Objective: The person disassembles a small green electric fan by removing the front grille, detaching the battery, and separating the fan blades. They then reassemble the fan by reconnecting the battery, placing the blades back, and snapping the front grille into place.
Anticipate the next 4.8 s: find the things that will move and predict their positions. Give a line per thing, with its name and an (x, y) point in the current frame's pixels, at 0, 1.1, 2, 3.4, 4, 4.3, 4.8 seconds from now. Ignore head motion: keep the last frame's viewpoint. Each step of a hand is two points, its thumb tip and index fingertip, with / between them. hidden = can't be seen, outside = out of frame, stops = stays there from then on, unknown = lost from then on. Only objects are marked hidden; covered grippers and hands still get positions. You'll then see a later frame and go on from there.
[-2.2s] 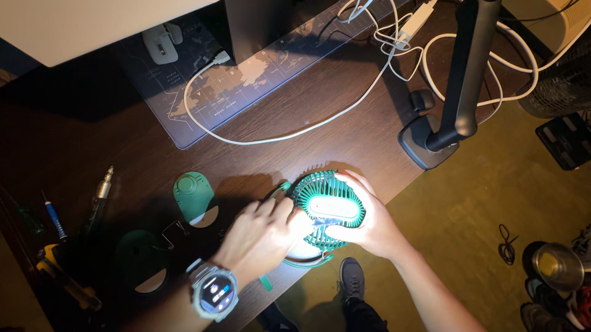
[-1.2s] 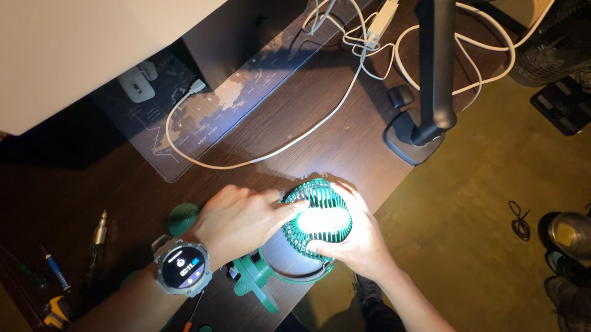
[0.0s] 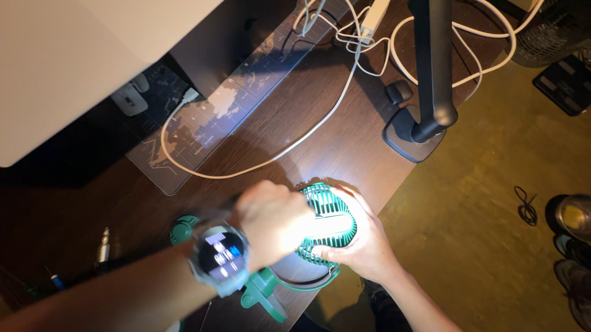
small green fan: (321, 225) (312, 227) (310, 231) (300, 226) (316, 225) (310, 224) (308, 223)
green oblong cover with circuit board: (329, 225) (323, 228) (317, 221) (303, 220) (315, 219) stops
folding knife: hidden (319, 223) (297, 221) hidden hidden outside outside
left hand: (303, 222)/(293, 228) (309, 248)/(309, 224) (300, 231)/(301, 212) outside (313, 232)/(306, 201) (307, 229)/(306, 204) (305, 234)/(306, 210)
right hand: (313, 251)/(325, 190) (309, 265)/(326, 189) (312, 246)/(326, 185) (346, 238)/(353, 205) (321, 253)/(332, 201) (314, 248)/(326, 198) (309, 246)/(325, 200)

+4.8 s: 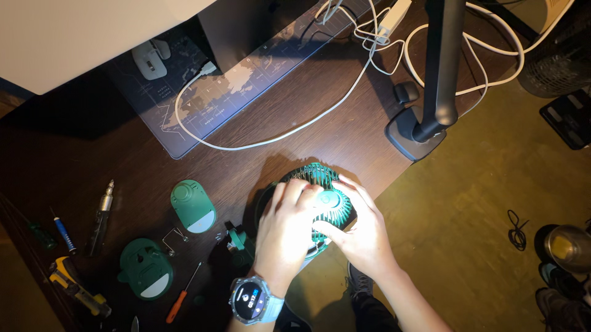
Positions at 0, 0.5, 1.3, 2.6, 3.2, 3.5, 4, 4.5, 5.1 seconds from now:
green oblong cover with circuit board: (319, 199) (320, 197) (318, 197) (327, 192) (320, 187) (317, 188) (313, 196) (306, 203) (296, 197)
blue cylindrical battery: hidden hidden hidden (300, 191) (288, 190) (284, 201) (283, 210) (283, 222) hidden
left hand: (313, 210)/(317, 188) (309, 209)/(315, 184) (303, 215)/(302, 186) (307, 196)/(300, 187) (291, 187)/(293, 174) (298, 198)/(292, 184) (292, 210)/(287, 185) (313, 213)/(295, 195) (292, 205)/(286, 192)
right hand: (315, 225)/(335, 185) (316, 224)/(334, 184) (321, 214)/(329, 192) (319, 207)/(322, 179) (327, 201)/(314, 168) (317, 202)/(311, 170) (331, 209)/(329, 176) (328, 205)/(326, 187) (315, 218)/(313, 199)

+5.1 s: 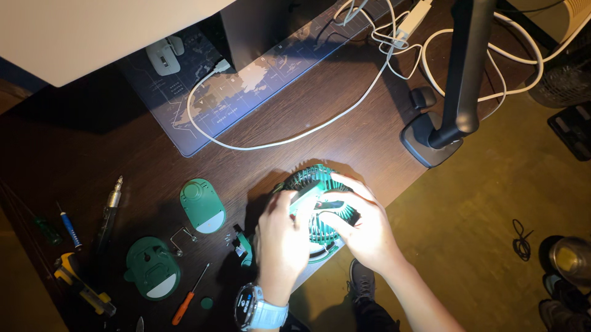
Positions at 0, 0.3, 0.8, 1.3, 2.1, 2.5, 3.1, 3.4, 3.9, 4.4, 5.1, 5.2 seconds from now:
small green fan: (319, 207) (317, 206) (318, 210) (306, 199) stops
green oblong cover with circuit board: (307, 198) (296, 199) (323, 212) (331, 206) (333, 205) (331, 203) (327, 202) stops
blue cylindrical battery: hidden hidden hidden (302, 221) (317, 236) stops
left hand: (304, 206)/(297, 192) (302, 206)/(299, 203) (317, 220)/(320, 202) (315, 218)/(312, 211) (324, 239)/(316, 220) (314, 211)/(311, 200) (315, 200)/(314, 196) (314, 201)/(311, 196) (313, 200)/(313, 196) (315, 207)/(317, 198) stops
right hand: (326, 220)/(325, 200) (326, 220)/(322, 200) (332, 225)/(331, 204) (353, 206)/(345, 199) (338, 208)/(342, 184) (335, 209)/(339, 185) (330, 211)/(332, 185) (327, 202)/(330, 181) (328, 199)/(329, 177) (330, 197)/(331, 179) stops

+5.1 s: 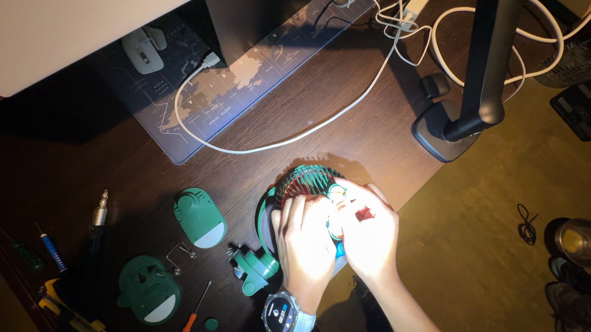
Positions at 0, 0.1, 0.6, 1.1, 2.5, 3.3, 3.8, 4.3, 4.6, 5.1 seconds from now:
green oblong cover with circuit board: (336, 207) (336, 207) (337, 205) (338, 209) (337, 216) (332, 194) (331, 194) (337, 190) stops
left hand: (328, 214)/(328, 205) (326, 213)/(328, 205) (326, 215)/(328, 201) (324, 214)/(329, 202) (311, 205)/(304, 196) (332, 210)/(325, 198) (329, 207)/(326, 203) (325, 209)/(320, 203) (342, 214)/(339, 209) (338, 212)/(334, 212)
right hand: (339, 205)/(337, 186) (339, 204)/(337, 185) (342, 202)/(339, 184) (340, 202)/(338, 185) (346, 215)/(344, 195) (334, 182)/(330, 169) (330, 184)/(325, 171) (341, 187)/(336, 163) (339, 188)/(336, 165) (342, 190)/(337, 171)

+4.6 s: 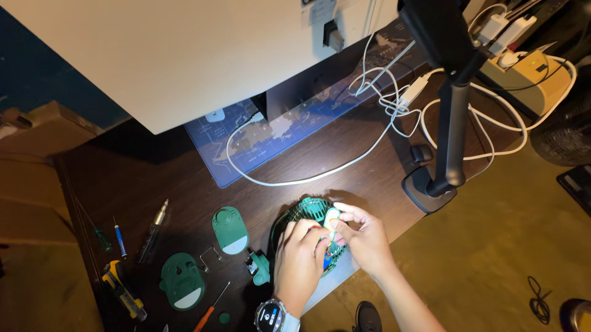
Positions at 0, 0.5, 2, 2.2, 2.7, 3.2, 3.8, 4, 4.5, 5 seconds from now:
green oblong cover with circuit board: (331, 224) (330, 226) (323, 224) (323, 224) (323, 227) (319, 225) (322, 227) (321, 228) (313, 234) (317, 234)
left hand: (328, 240)/(326, 236) (325, 238)/(322, 237) (309, 239)/(319, 230) (309, 238)/(317, 231) (306, 238)/(314, 231) (303, 240)/(312, 234) (302, 240)/(309, 232) (300, 235)/(307, 231) (306, 216)/(308, 213) (296, 248)/(294, 241)
right hand: (333, 224)/(333, 205) (335, 226)/(333, 210) (329, 232)/(328, 210) (329, 234)/(329, 212) (328, 240)/(330, 217) (327, 237)/(324, 212) (329, 238)/(330, 215) (328, 238)/(328, 215) (322, 242)/(319, 217) (322, 236)/(321, 214)

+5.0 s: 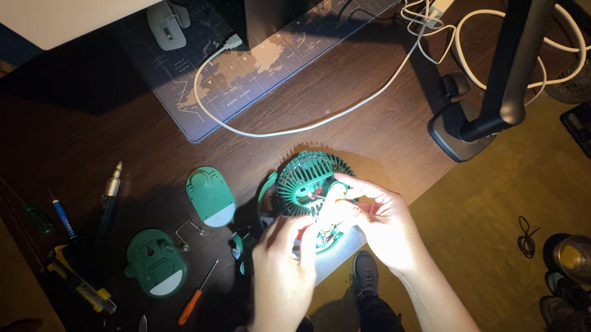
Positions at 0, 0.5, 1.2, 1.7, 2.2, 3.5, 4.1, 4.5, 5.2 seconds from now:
green oblong cover with circuit board: (331, 205) (334, 205) (338, 200) (338, 196) (334, 199) (330, 202) (326, 198) (329, 201) (336, 219)
blue cylindrical battery: (322, 241) (327, 239) (315, 241) (325, 240) hidden hidden (285, 270) (251, 275) (192, 285)
left hand: (312, 229)/(308, 220) (328, 241)/(315, 229) (324, 230)/(318, 216) (324, 223)/(320, 213) (321, 228)/(316, 221) (315, 235)/(320, 224) (257, 246)/(250, 220) (236, 269)/(213, 244) (184, 267)/(175, 253)
right hand: (340, 208)/(335, 178) (340, 207)/(340, 176) (346, 197)/(348, 172) (340, 205)/(346, 168) (327, 216)/(341, 179) (323, 217)/(340, 182) (320, 217)/(329, 169) (327, 212)/(329, 172) (322, 230)/(340, 181)

